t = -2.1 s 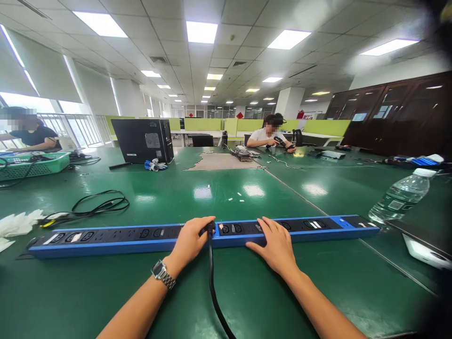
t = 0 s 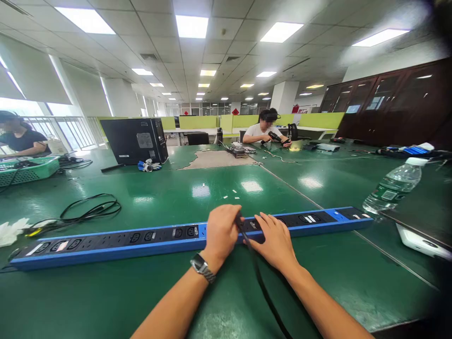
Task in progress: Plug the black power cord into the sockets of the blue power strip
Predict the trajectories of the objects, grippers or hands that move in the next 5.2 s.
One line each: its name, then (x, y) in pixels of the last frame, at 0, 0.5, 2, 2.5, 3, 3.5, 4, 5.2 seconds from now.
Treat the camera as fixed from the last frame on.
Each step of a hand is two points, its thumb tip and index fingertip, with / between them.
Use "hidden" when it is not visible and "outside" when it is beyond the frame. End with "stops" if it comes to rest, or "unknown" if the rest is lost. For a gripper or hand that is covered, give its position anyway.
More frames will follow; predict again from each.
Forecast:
black power cord with plug: (238, 220) (154, 237) (204, 230) (203, 223) (154, 235) (163, 235) (208, 206) (252, 229)
left hand: (234, 217)/(241, 208) (163, 233)/(167, 225) (177, 244)/(172, 219) (202, 221)/(206, 211) (161, 236)/(165, 225) (167, 248)/(167, 217) (168, 244)/(160, 224) (249, 226)/(255, 219)
right hand: (246, 236)/(254, 217) (245, 236)/(255, 217) (203, 232)/(198, 224) (212, 240)/(215, 218) (209, 241)/(211, 222) (188, 242)/(189, 225) (199, 209)/(203, 199) (246, 236)/(253, 218)

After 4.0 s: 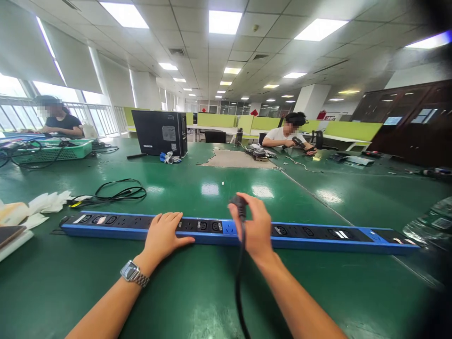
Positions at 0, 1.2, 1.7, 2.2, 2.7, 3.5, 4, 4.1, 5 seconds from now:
black power cord with plug: (240, 205) (279, 236) (224, 226) (225, 231) (229, 226) (274, 231) (276, 234) (275, 233) (182, 224)
left hand: (192, 236)/(185, 216) (276, 232)/(283, 226) (230, 226)/(232, 214) (230, 229)/(234, 218) (223, 243)/(222, 221) (225, 241)/(221, 221) (273, 236)/(277, 223) (271, 234)/(276, 227) (189, 224)/(191, 216)
right hand: (232, 207)/(235, 198) (269, 242)/(277, 224) (264, 242)/(277, 224) (265, 241)/(277, 224) (234, 235)/(238, 217) (266, 230)/(265, 222) (267, 242)/(276, 223) (267, 241)/(275, 223) (260, 242)/(277, 223)

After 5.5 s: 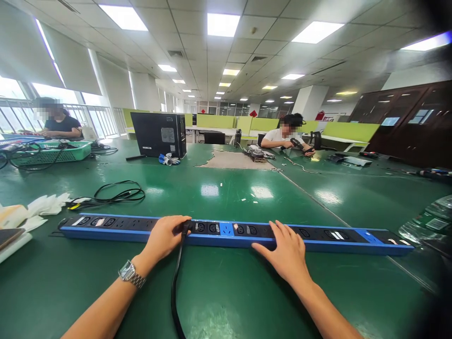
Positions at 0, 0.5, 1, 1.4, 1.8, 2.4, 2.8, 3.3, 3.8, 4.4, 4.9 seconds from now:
black power cord with plug: (186, 228) (190, 218) (233, 226) (228, 231) (230, 231) (178, 225) (186, 227) (195, 219) (275, 226) (273, 228) (280, 228)
left hand: (189, 231)/(190, 220) (182, 236)/(181, 210) (185, 238)/(181, 213) (187, 238)/(184, 214) (227, 236)/(235, 225) (185, 225)/(186, 217) (189, 229)/(191, 220) (184, 236)/(181, 210) (187, 239)/(181, 209) stops
right hand: (254, 241)/(269, 223) (186, 215)/(186, 208) (228, 228)/(226, 220) (225, 232)/(222, 225) (232, 238)/(238, 218) (227, 239)/(239, 218) (227, 239)/(237, 219) (188, 215)/(190, 209) (266, 226)/(267, 220) (267, 228)/(265, 221) (272, 227)/(270, 222)

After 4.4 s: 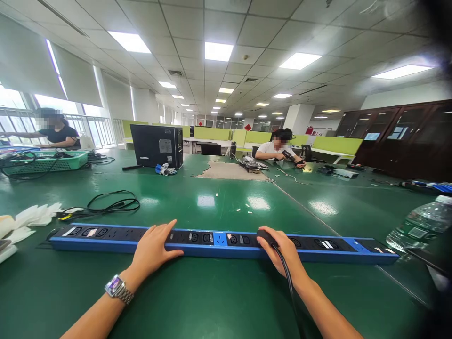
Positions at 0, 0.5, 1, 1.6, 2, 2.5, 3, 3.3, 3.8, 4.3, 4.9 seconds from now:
black power cord with plug: (266, 237) (273, 237) (264, 239) (267, 243) (268, 215) (221, 237) (222, 238) (222, 239) (266, 237) (264, 242) (226, 213)
left hand: (181, 250)/(176, 221) (181, 249)/(177, 222) (181, 249)/(177, 221) (263, 245)/(265, 236) (261, 217)/(263, 206) (216, 239)/(225, 230) (216, 253)/(210, 223) (213, 255)/(207, 228) (215, 255)/(207, 227) (234, 252)/(230, 228) (227, 213)/(231, 201)
right hand: (260, 238)/(259, 230) (265, 236)/(263, 232) (258, 240)/(256, 233) (259, 253)/(264, 234) (257, 252)/(264, 233) (255, 253)/(264, 234) (249, 251)/(259, 230) (216, 240)/(217, 230) (259, 238)/(259, 231) (253, 251)/(267, 231) (253, 253)/(265, 233)

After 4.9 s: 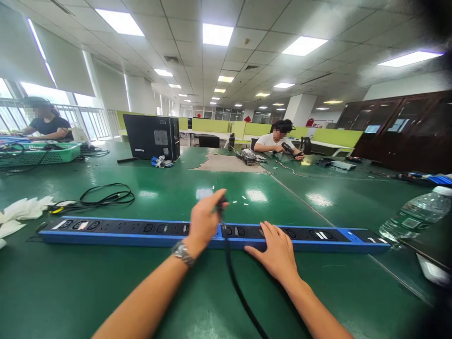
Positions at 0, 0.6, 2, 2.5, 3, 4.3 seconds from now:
black power cord with plug: (220, 204) (171, 229) (217, 230) (217, 230) (165, 223) (178, 218)
left hand: (221, 205)/(225, 193) (178, 228)/(184, 218) (172, 243)/(170, 219) (216, 238)/(221, 222) (171, 221)/(170, 212) (171, 241)/(172, 220)
right hand: (248, 244)/(260, 224) (247, 244)/(260, 224) (211, 230)/(211, 224) (221, 241)/(229, 220) (218, 241)/(229, 219) (177, 221)/(176, 210)

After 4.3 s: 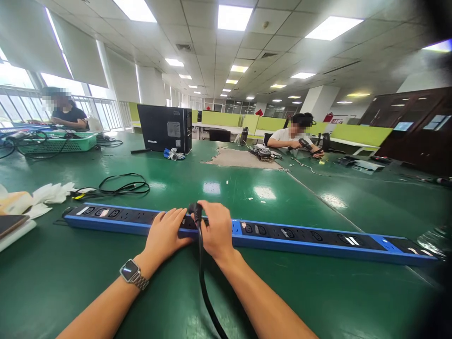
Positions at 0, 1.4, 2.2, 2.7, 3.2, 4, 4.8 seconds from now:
black power cord with plug: (197, 212) (284, 227) (286, 239) (247, 207) (233, 225) (238, 229) (289, 229)
left hand: (189, 235)/(189, 213) (191, 236)/(189, 212) (286, 239)/(288, 229) (258, 207)/(257, 198) (246, 226)/(247, 213) (227, 243)/(224, 217) (232, 242)/(225, 217)
right hand: (198, 215)/(196, 204) (281, 232)/(274, 223) (279, 246)/(284, 225) (275, 246)/(285, 226) (276, 247)/(284, 226) (235, 233)/(238, 216) (278, 227)/(278, 223)

